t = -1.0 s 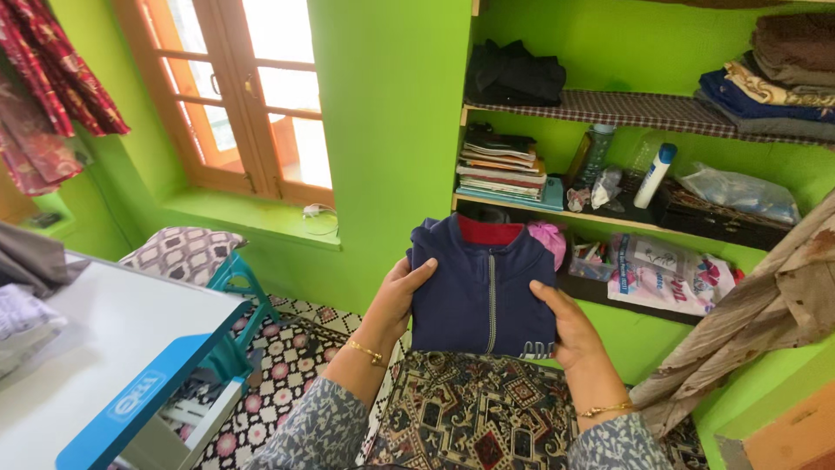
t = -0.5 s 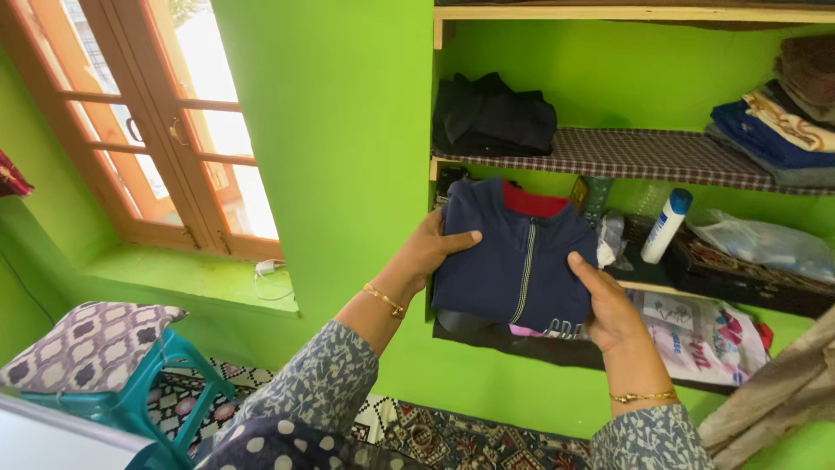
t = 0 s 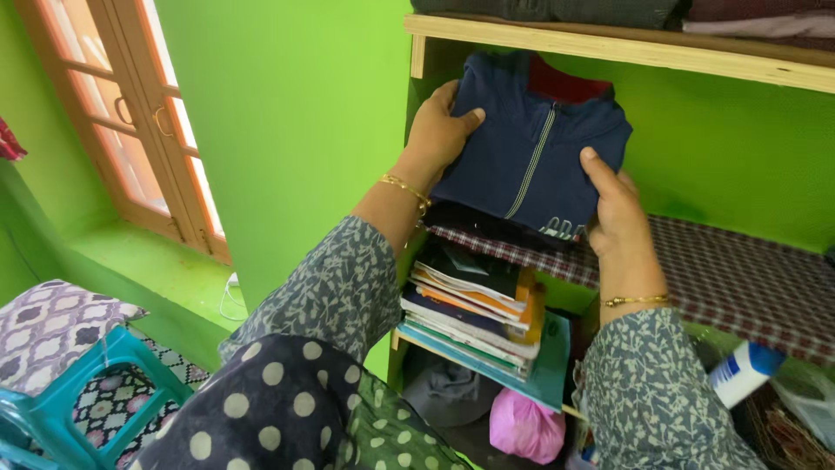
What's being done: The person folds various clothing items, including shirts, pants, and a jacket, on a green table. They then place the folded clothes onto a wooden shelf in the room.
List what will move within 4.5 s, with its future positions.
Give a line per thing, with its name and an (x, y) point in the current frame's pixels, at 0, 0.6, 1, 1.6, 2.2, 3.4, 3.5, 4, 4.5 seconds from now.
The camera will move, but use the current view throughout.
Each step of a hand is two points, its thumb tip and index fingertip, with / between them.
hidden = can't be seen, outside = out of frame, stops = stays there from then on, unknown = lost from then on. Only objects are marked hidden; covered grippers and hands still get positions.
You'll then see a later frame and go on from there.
folded navy zip jacket with red collar: (535, 150) (501, 175) (498, 172) hidden hidden hidden hidden hidden hidden
left hand: (481, 115)/(457, 82) (451, 146)/(452, 140) (445, 170)/(448, 152) (199, 406)/(200, 392) outside outside outside outside outside
right hand: (586, 154)/(577, 152) (531, 173)/(554, 170) (526, 192)/(562, 164) (222, 409)/(220, 397) outside outside outside outside outside

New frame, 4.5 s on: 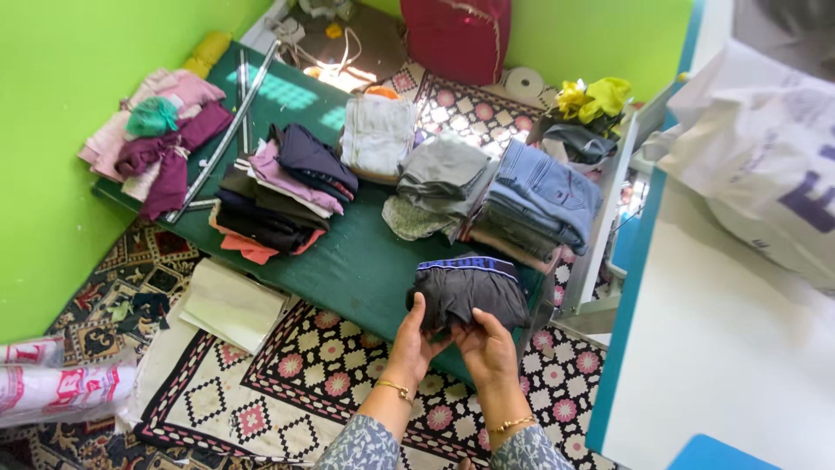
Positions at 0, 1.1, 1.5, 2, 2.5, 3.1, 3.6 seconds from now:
dark grey boxer shorts with blue waistband: (467, 291) outside hidden hidden hidden hidden hidden
left hand: (420, 296)/(439, 299) outside unknown

